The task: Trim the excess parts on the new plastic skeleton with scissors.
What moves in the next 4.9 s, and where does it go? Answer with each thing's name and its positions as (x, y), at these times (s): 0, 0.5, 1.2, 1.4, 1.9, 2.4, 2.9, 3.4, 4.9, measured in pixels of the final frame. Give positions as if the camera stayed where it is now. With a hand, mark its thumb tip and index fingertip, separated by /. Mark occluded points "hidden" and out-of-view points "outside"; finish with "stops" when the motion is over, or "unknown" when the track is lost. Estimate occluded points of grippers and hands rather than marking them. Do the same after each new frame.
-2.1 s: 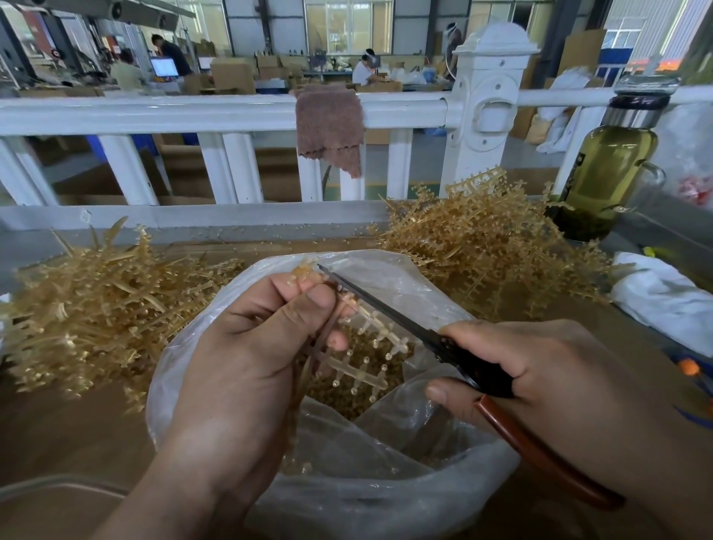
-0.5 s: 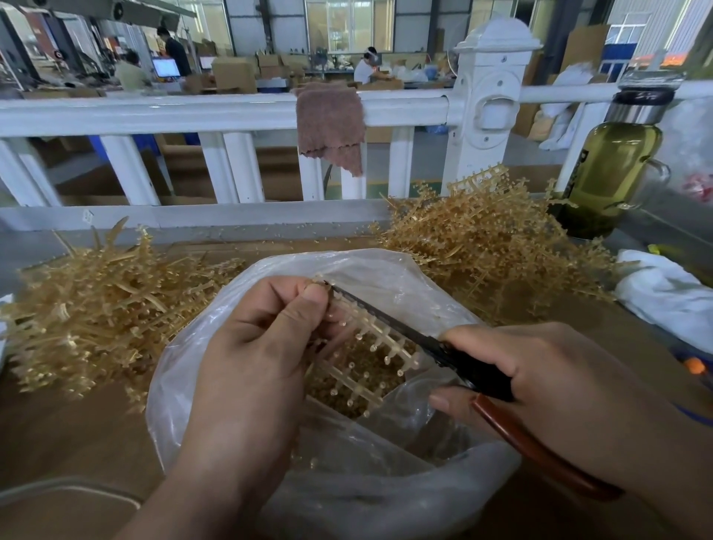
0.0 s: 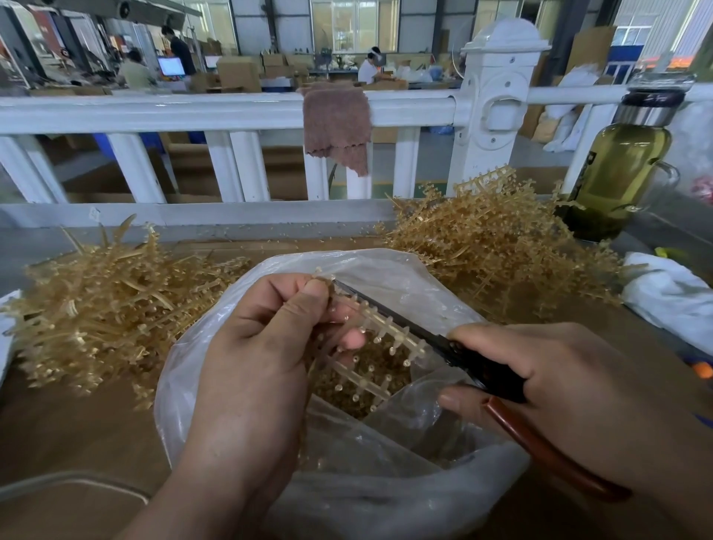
left hand: (319, 280)/(334, 298) (331, 283)/(343, 306) (335, 288)/(349, 307) (332, 290)/(346, 305) (340, 302)/(347, 313) (338, 293)/(345, 315) (337, 291)/(347, 316) (335, 290)/(347, 312) (340, 299)/(347, 311)
right hand: (438, 400)/(450, 380) (449, 413)/(460, 382) (446, 399)/(452, 380) (444, 396)/(475, 392) (442, 401)/(478, 400) (444, 408)/(465, 390) (443, 407)/(467, 389) (444, 400)/(453, 382) (435, 398)/(463, 393)

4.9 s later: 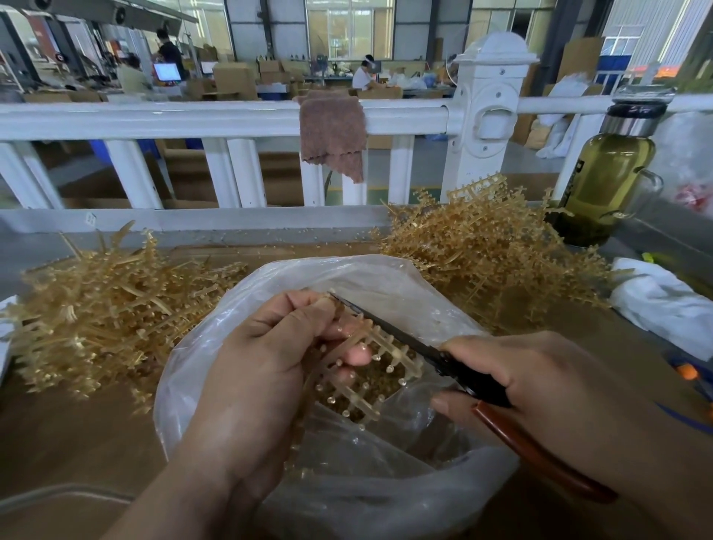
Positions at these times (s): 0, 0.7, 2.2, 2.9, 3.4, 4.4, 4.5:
red-handled scissors: (470, 381) (472, 376) (476, 380) (479, 355) (526, 308) (470, 369) (469, 325)
amber branched plastic skeleton: (343, 360) (342, 358) (347, 368) (380, 376) (415, 311) (390, 404) (401, 411)
left hand: (335, 305)/(343, 316) (332, 300)/(346, 315) (337, 312)/(347, 323) (381, 311)/(373, 331) (378, 313)/(388, 299) (380, 399)/(402, 389) (376, 423)/(404, 385)
right hand: (428, 400)/(456, 396) (437, 405)/(435, 376) (442, 398)/(466, 398) (429, 373)/(420, 321) (475, 329)/(472, 274) (432, 371)/(428, 381) (427, 329)/(435, 336)

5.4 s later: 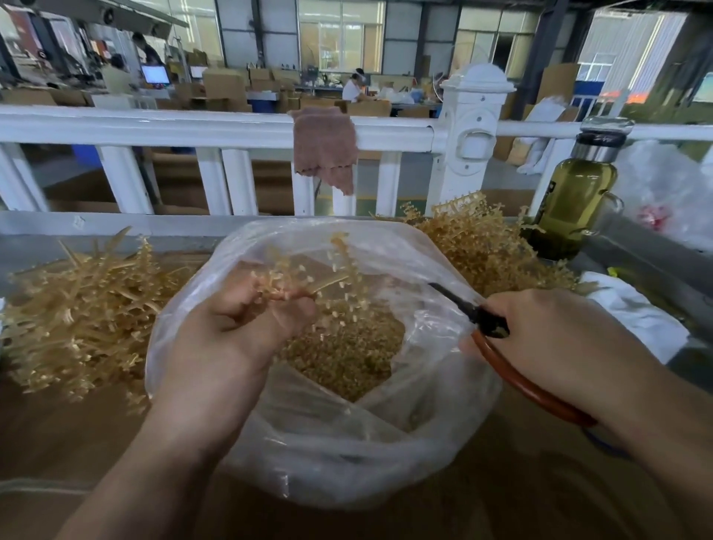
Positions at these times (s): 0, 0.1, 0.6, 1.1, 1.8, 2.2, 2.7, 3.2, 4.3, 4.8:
red-handled scissors: (497, 340) (490, 337) (505, 341) (444, 374) (443, 385) (447, 387) (445, 396) (449, 391) (451, 390) (455, 393)
amber branched plastic skeleton: (309, 289) (310, 289) (298, 289) (292, 283) (262, 276) (256, 272) (259, 278) (276, 276) stops
clear plastic bag of small parts: (331, 363) (331, 364) (326, 380) stops
left hand: (315, 303)/(309, 285) (320, 303)/(317, 287) (311, 298)/(320, 299) (316, 296)/(326, 299) (308, 299)/(308, 290) (300, 298)/(307, 293) (303, 300)/(307, 296) (331, 313)/(317, 295) (310, 310)/(319, 301) (309, 312)/(320, 303)
right hand: (458, 321)/(468, 327) (457, 323)/(464, 325) (465, 353)/(449, 329) (408, 402)/(395, 351) (412, 418)/(391, 368) (425, 424)/(390, 360) (412, 441)/(402, 382) (412, 423)/(413, 379) (413, 423)/(408, 381) (418, 418)/(416, 387)

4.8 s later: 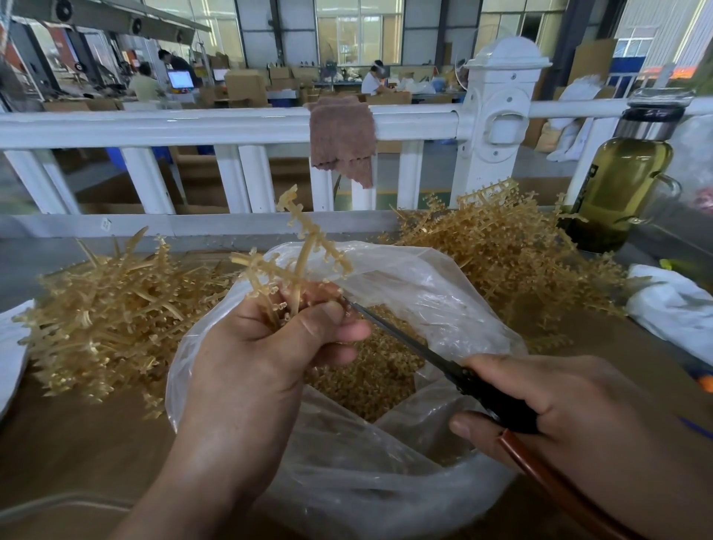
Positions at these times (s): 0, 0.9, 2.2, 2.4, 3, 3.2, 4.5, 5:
red-handled scissors: (494, 401) (491, 400) (487, 395) (488, 394) (493, 399) (495, 397) (478, 404) (480, 400)
amber branched plastic skeleton: (296, 274) (300, 275) (309, 279) (308, 278) (313, 282) (317, 282) (307, 290) (314, 288)
left hand: (329, 310)/(340, 300) (335, 310)/(341, 303) (346, 313)/(350, 312) (345, 315)/(346, 313) (351, 318)/(352, 318) (355, 320)/(356, 321) (340, 310)/(353, 319) (340, 311)/(349, 319)
right hand: (453, 430)/(448, 393) (451, 421)/(466, 411) (453, 429)/(441, 386) (448, 433)/(448, 399) (451, 430)/(455, 398) (453, 429)/(457, 401) (435, 437)/(458, 418) (442, 441)/(451, 404)

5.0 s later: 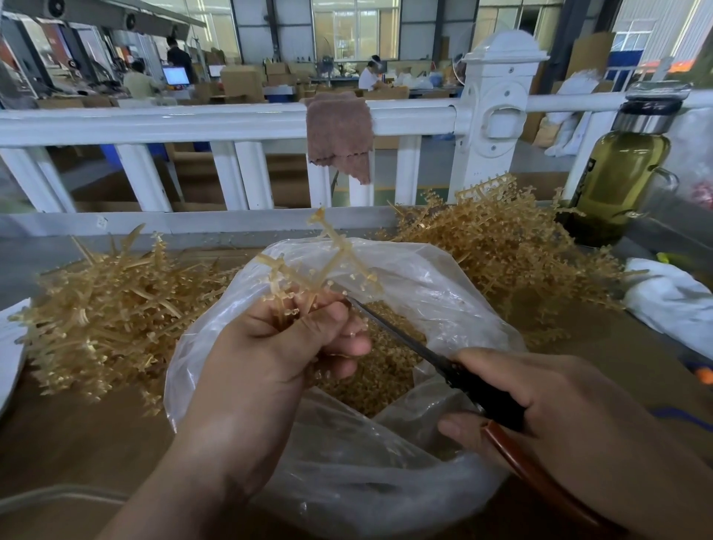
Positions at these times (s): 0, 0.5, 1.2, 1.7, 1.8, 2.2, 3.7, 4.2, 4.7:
amber branched plastic skeleton: (313, 285) (328, 291) (327, 293) (314, 280) (317, 283) (334, 289) (331, 297) (334, 286) (346, 300)
left hand: (339, 308)/(349, 316) (355, 318)/(360, 323) (352, 320)/(360, 325) (338, 294)/(346, 306) (332, 296)/(342, 300) (356, 309)/(361, 324) (368, 316)/(362, 335) (344, 299)/(341, 300) (376, 348)/(348, 318)
right hand: (444, 439)/(452, 401) (454, 425)/(461, 396) (457, 420)/(481, 417) (448, 429)/(465, 408) (444, 429)/(461, 405) (450, 430)/(451, 387) (449, 425)/(454, 405) unknown

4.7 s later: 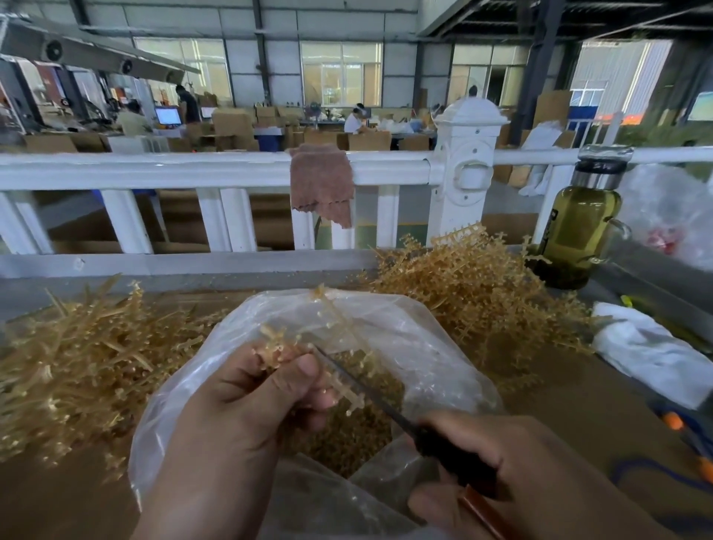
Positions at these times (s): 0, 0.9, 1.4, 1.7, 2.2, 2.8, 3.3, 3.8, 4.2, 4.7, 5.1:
red-handled scissors: (452, 460) (453, 453) (454, 455) (454, 457) (455, 459) (449, 456) (449, 454) (442, 456) (437, 457) (440, 456) (431, 458)
amber branched plastic skeleton: (317, 352) (319, 355) (322, 359) (323, 361) (326, 366) (319, 363) stops
left hand: (346, 400)/(320, 370) (307, 361)/(313, 350) unknown
right hand: (400, 522)/(378, 453) (398, 479)/(391, 360) unknown

